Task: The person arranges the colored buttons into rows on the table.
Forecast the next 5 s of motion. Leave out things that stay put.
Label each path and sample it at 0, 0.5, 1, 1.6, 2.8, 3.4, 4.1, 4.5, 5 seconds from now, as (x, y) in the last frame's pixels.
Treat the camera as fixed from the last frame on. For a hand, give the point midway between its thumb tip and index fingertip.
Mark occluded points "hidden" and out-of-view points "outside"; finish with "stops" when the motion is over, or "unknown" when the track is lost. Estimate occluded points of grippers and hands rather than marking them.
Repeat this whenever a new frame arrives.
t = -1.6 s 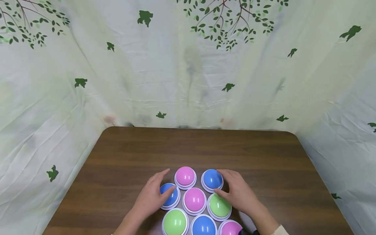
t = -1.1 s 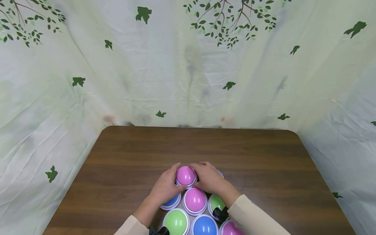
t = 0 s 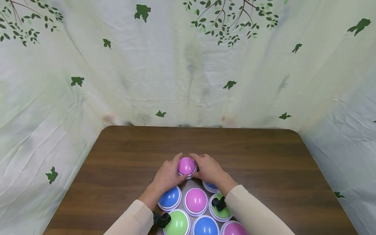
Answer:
blue dome button: (210, 185) (210, 185) (218, 180) (217, 167) stops
pink dome button: (196, 201) (196, 201) (196, 201) (196, 201) (196, 201) (196, 200) (198, 193) (224, 173) (242, 166)
left hand: (179, 165) (197, 169) (206, 174) (206, 163) (195, 169) (188, 198) (191, 190) (217, 169) (234, 162)
right hand: (185, 165) (209, 172) (213, 178) (213, 166) (209, 171) (194, 199) (195, 191) (224, 172) (240, 167)

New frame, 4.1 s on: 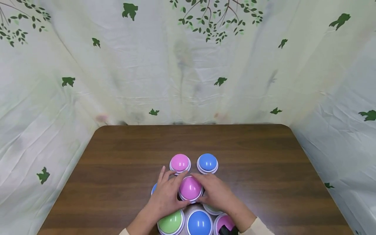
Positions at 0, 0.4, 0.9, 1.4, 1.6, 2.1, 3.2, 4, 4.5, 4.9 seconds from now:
pink dome button: (190, 189) (216, 168) (234, 162) (235, 162) (235, 162) (232, 163) stops
blue dome button: (156, 190) (156, 190) (156, 190) (156, 190) (156, 190) (156, 190) (156, 193) (149, 163) stops
left hand: (184, 186) (209, 164) (226, 158) (228, 157) (228, 158) (212, 158) (151, 190) (143, 161) (143, 165) (142, 165)
right hand: (188, 186) (215, 168) (232, 162) (234, 162) (234, 162) (223, 164) (156, 191) (149, 160) stops

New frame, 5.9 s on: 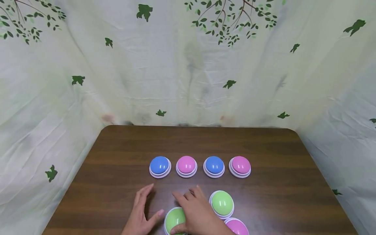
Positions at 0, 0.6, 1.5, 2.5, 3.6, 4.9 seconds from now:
green dome button: (176, 221) (175, 222) (152, 194) (154, 196) stops
green dome button: (222, 204) (222, 204) (222, 204) (222, 204) (223, 204) (185, 195)
left hand: (154, 197) (164, 219) (142, 195) (147, 195) (215, 200) (176, 194)
right hand: (167, 211) (173, 218) (150, 191) (166, 193) (217, 203) (181, 192)

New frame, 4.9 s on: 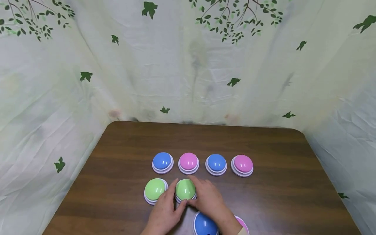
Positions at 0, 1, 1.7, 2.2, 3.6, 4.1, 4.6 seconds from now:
blue dome button: (206, 225) (206, 225) (209, 220) (218, 196) (218, 192) stops
left hand: (177, 189) (194, 218) (201, 217) (209, 191) (214, 208) (224, 230) (230, 227)
right hand: (182, 188) (201, 210) (201, 220) (214, 194) (227, 208) unknown

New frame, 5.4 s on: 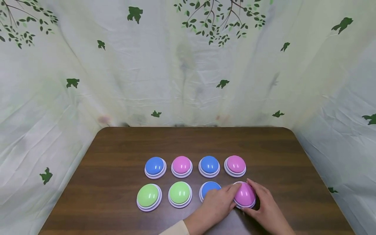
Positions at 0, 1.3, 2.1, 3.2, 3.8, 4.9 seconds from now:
left hand: (233, 193) (214, 204) (145, 198) (143, 198) (143, 197) (172, 196)
right hand: (239, 194) (239, 194) (239, 196) (239, 198) (238, 198) (205, 198)

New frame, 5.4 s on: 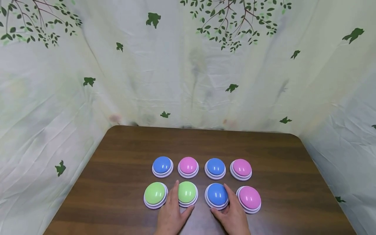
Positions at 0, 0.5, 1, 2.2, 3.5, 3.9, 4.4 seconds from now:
left hand: (180, 193) (180, 195) (180, 195) (180, 195) (177, 202) stops
right hand: (212, 197) (211, 197) (212, 197) (212, 198) (245, 202) stops

